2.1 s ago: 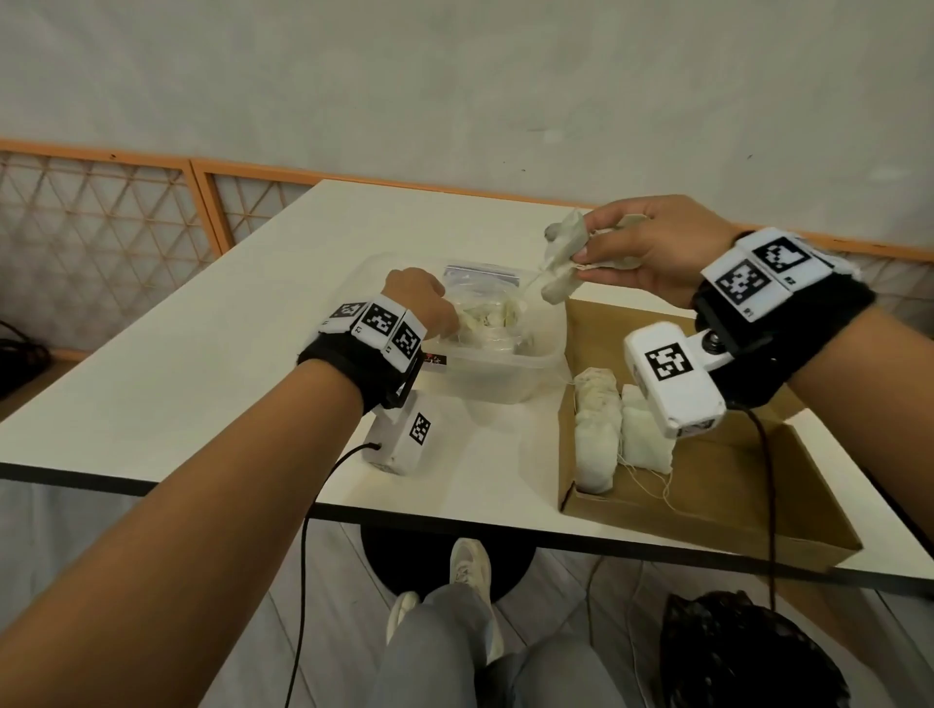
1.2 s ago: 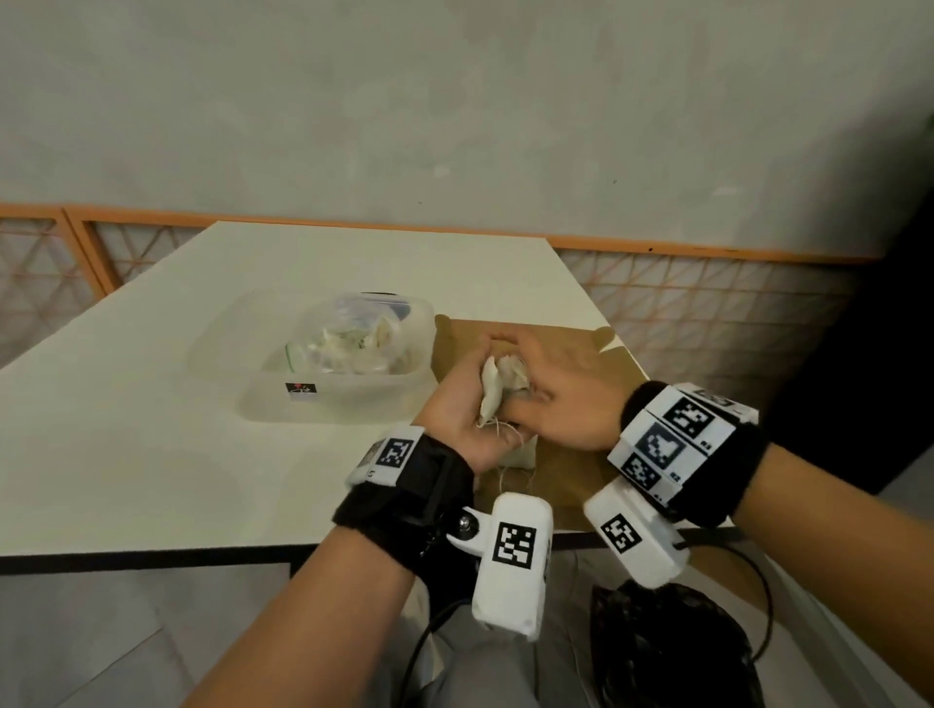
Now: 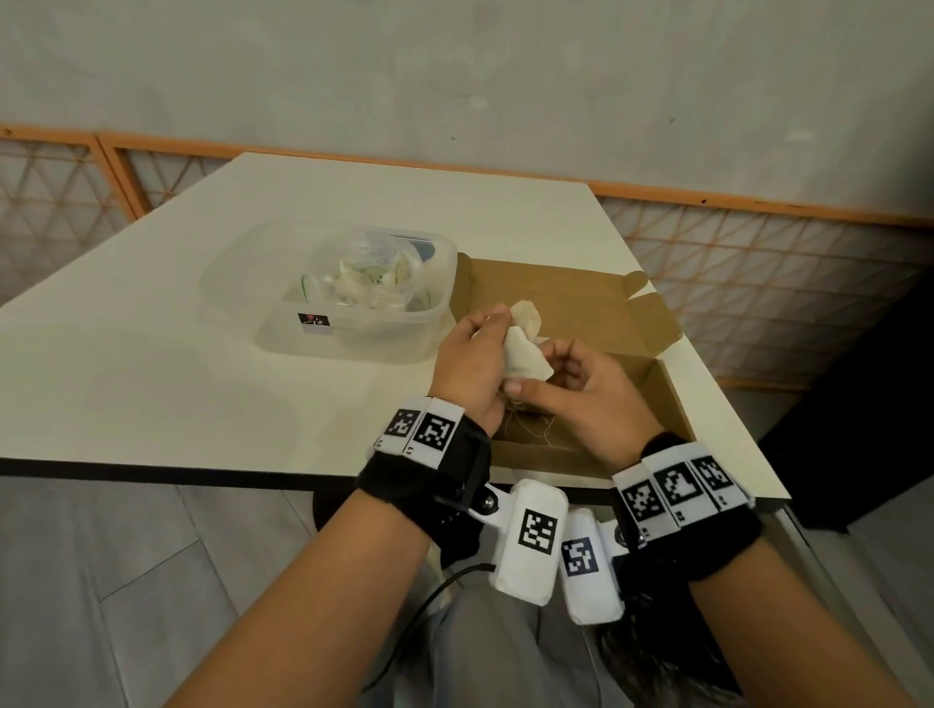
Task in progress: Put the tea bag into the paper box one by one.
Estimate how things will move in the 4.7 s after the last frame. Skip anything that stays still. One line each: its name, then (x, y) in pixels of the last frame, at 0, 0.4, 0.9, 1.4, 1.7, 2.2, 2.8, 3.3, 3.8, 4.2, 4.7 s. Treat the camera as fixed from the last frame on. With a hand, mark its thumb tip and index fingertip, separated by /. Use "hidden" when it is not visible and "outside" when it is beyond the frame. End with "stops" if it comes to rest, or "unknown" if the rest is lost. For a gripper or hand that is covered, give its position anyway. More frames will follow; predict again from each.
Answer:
white tea bag: (524, 356) (548, 362) (554, 324) (531, 395) (532, 395) (520, 385) (535, 396) stops
white tea bag: (525, 317) (493, 316) (520, 337) (487, 327) (487, 328) (485, 328) (541, 339) (541, 327) (556, 332) (555, 322) (547, 341)
left hand: (504, 307)/(514, 315) (481, 295)/(490, 295) (523, 309)/(524, 316) (490, 298)/(493, 298) (489, 300)/(491, 299) (488, 299)/(491, 300) (522, 321)/(530, 315) (536, 323)/(537, 323) (532, 326)/(543, 323) (549, 313)/(553, 330) (565, 345)/(561, 351)
right hand: (505, 384)/(522, 355) (556, 358)/(559, 345) (560, 327)/(559, 324) (537, 390)/(540, 383) (563, 357)/(554, 349) (529, 408)/(514, 406) (546, 346)/(547, 342) (548, 354)/(546, 323) (582, 333)/(574, 324) (576, 326)/(581, 323) (565, 335)/(564, 326)

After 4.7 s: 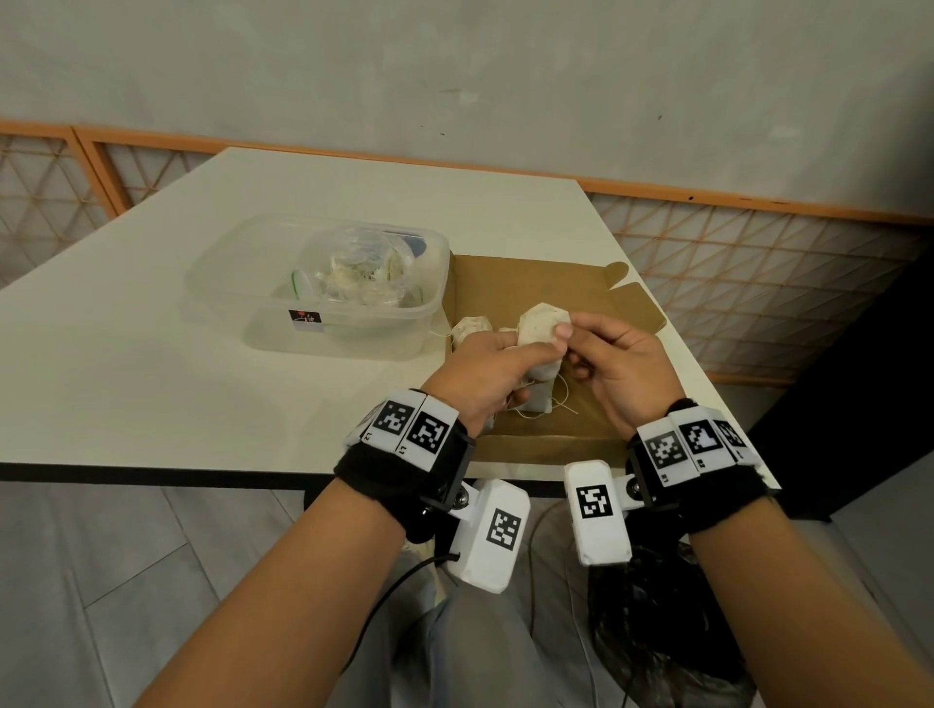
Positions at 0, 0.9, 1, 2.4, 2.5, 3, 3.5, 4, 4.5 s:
white tea bag: (541, 336) (549, 325) (543, 335) (426, 349) (432, 341) (560, 331) (548, 343) (560, 339) (561, 343)
left hand: (559, 340)/(556, 345) (515, 308)/(523, 310) (467, 289)/(476, 279) (410, 302)/(450, 304) (412, 294)/(466, 300) (545, 342)/(553, 333) (542, 337)/(542, 341) (536, 350)/(528, 326) (537, 348)/(525, 319)
right hand: (560, 330)/(558, 320) (559, 304)/(556, 302) (549, 315)/(547, 318) (442, 359)/(433, 323) (422, 376)/(417, 322) (563, 328)/(557, 320) (557, 330)/(549, 333) (571, 344)/(565, 311) (554, 356)/(574, 334)

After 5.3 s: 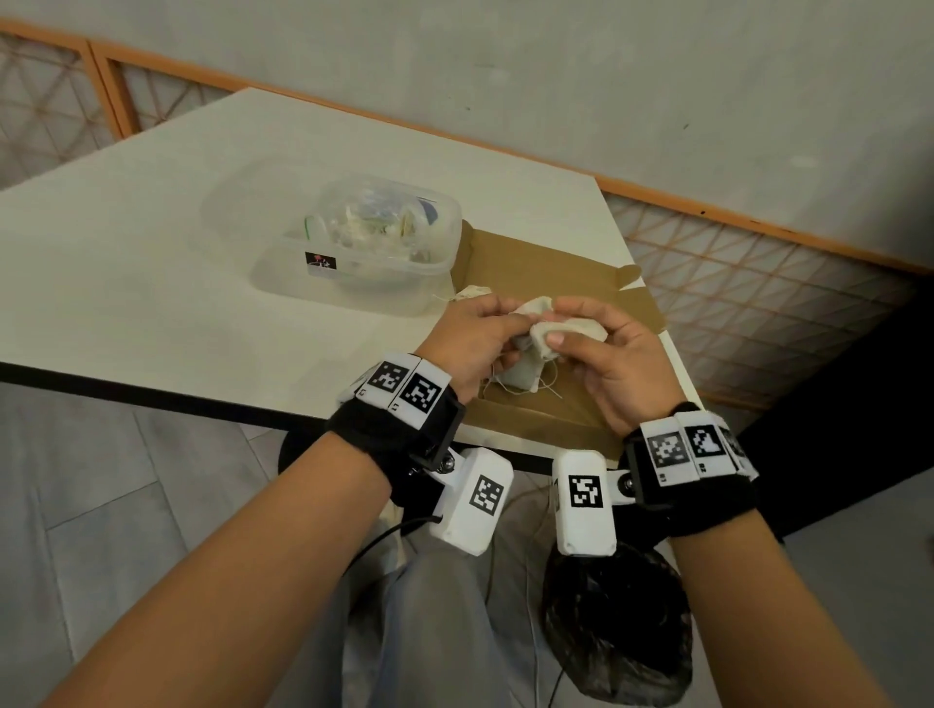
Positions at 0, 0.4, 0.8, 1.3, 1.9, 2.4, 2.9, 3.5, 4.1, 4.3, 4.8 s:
white tea bag: (555, 328) (549, 314) (542, 307) (549, 318) (573, 315) (572, 371) (568, 353) (567, 349) stops
left hand: (537, 318)/(536, 315) (541, 313)/(546, 312) (531, 302)/(536, 304) (548, 300)/(556, 307) (555, 306)/(557, 280) (463, 318)/(472, 273) (450, 331)/(473, 289) stops
right hand: (548, 337)/(555, 304) (557, 322)/(571, 257) (571, 294)/(563, 284) (546, 295)/(555, 295) (578, 301)/(576, 294) (582, 347)/(579, 338) (569, 326)/(568, 319) (552, 376)/(593, 387) (562, 362)/(587, 382) (545, 388)/(557, 400) (563, 370)/(561, 375)

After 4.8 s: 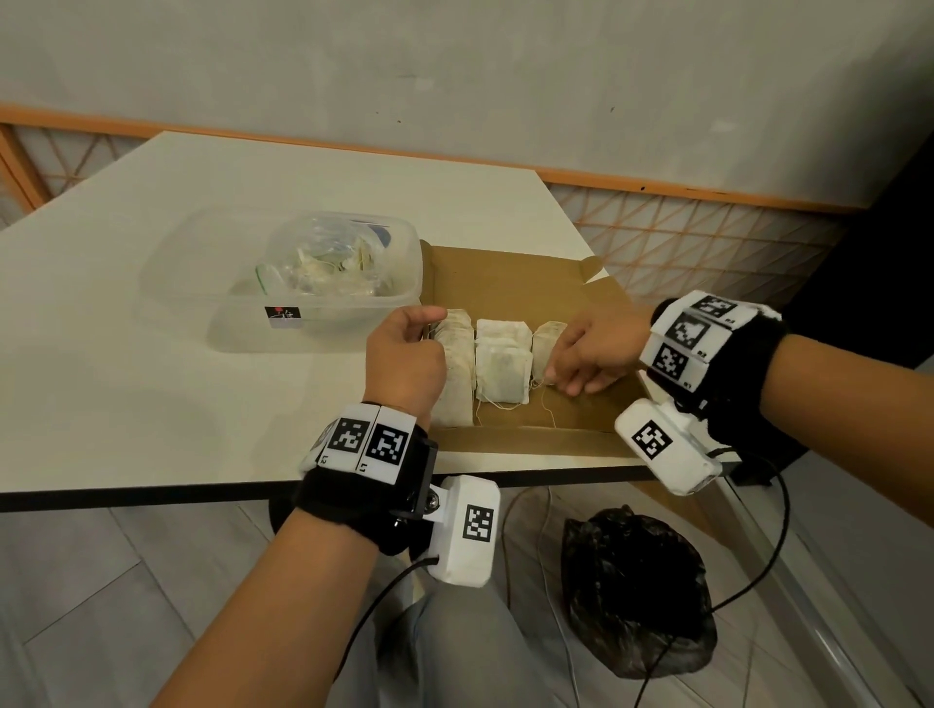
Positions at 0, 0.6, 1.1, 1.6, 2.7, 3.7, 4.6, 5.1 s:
white tea bag: hidden hidden hidden hidden hidden (334, 201) (519, 280) (562, 331)
white tea bag: hidden hidden hidden hidden hidden (334, 201) (516, 283) (521, 347)
white tea bag: hidden hidden hidden hidden hidden (334, 201) (516, 283) (521, 347)
crumpled white tea bags: hidden hidden hidden hidden hidden (334, 201) (516, 283) (519, 347)
clear plastic zip bag: (327, 261) (327, 261) (327, 261) (316, 276) (294, 273) (324, 284) stops
left hand: (433, 360)/(449, 317) (434, 347)/(448, 312) (259, 226)/(268, 204) (316, 256)/(271, 267) (260, 206)/(283, 237) (307, 291)/(288, 251) (530, 220)/(551, 248) (550, 297)/(564, 333)
right hand: (550, 376)/(549, 381) (592, 325)/(588, 327) (374, 294)/(356, 297) (338, 290)/(339, 303) (312, 304)/(293, 252) (373, 213)/(370, 180) (535, 292)/(523, 253) (557, 335)/(556, 324)

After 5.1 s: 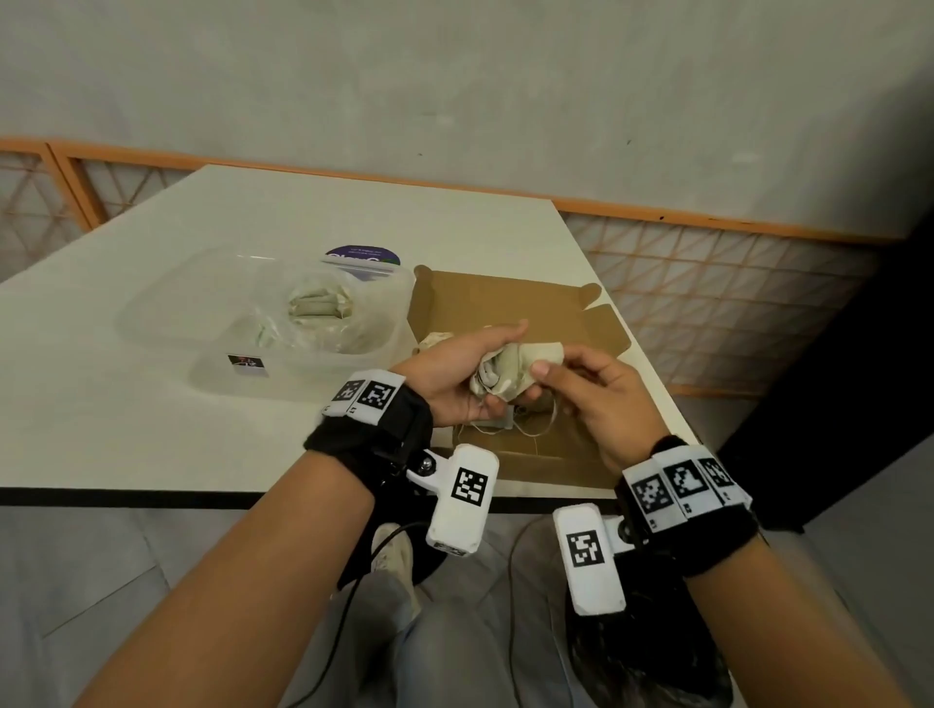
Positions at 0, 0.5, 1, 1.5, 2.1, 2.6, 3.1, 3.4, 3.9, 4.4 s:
white tea bag: (540, 359) (553, 352) (564, 328) (535, 348) (547, 347) (542, 344) (540, 347) (543, 357) (542, 410) (533, 387)
white tea bag: (501, 374) (489, 368) (486, 363) (491, 372) (486, 365) (490, 369) (492, 363) (487, 360) (477, 352) (478, 354)
white tea bag: (501, 374) (489, 368) (486, 363) (491, 372) (486, 365) (490, 369) (492, 363) (487, 360) (477, 352) (478, 354)
crumpled white tea bags: (498, 374) (487, 365) (483, 360) (488, 369) (484, 362) (488, 364) (489, 359) (482, 354) (473, 348) (472, 349)
left hand: (529, 326)/(543, 361) (533, 352)/(526, 340) (524, 326)/(517, 351) (530, 353)/(529, 353) (521, 340)/(519, 338) (528, 339)/(531, 340) (532, 344)/(530, 330) (514, 322)/(509, 346) (495, 311)/(497, 330) (495, 310)/(498, 330)
right hand: (534, 363)/(533, 352) (555, 347)/(550, 344) (575, 346)/(588, 333) (561, 368)/(552, 342) (574, 340)/(564, 338) (557, 347)/(539, 337) (545, 325)/(543, 322) (548, 339)/(551, 333) (537, 391)/(526, 378) (558, 370)/(549, 359)

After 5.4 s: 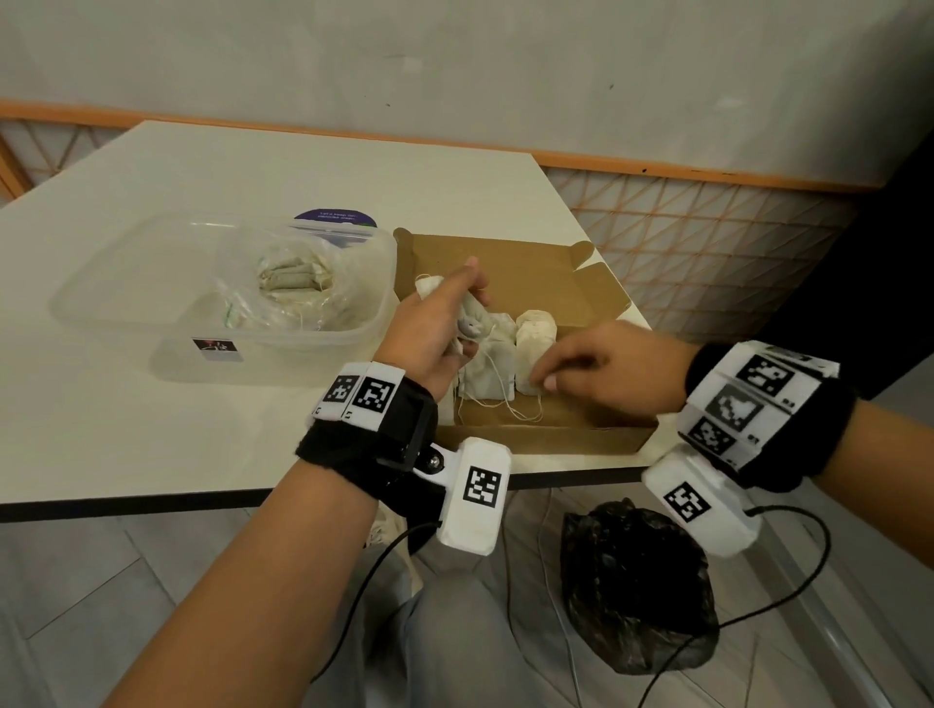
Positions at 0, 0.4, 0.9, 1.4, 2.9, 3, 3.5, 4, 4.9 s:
white tea bag: (468, 314) (472, 318) (508, 298) (551, 266) (586, 361) (582, 356) (577, 335) hidden hidden
white tea bag: (468, 314) (469, 319) (482, 319) (465, 323) (450, 316) (452, 316) (454, 317) (475, 311) (531, 299)
left hand: (474, 259)/(488, 286) (456, 255)/(496, 286) (502, 265)/(517, 289) (490, 274)/(478, 286) (460, 261)/(465, 272) (460, 261)/(464, 272) (464, 263)/(470, 275) (453, 260)/(486, 281) (468, 296)/(489, 274)
right hand: (545, 377)/(525, 381) (461, 356)/(468, 312) (526, 297)/(520, 288) (564, 284)/(568, 278) (584, 332)/(584, 330) (582, 330)/(583, 324) (581, 312)/(587, 305) (469, 321)/(480, 305) (546, 292)/(553, 292)

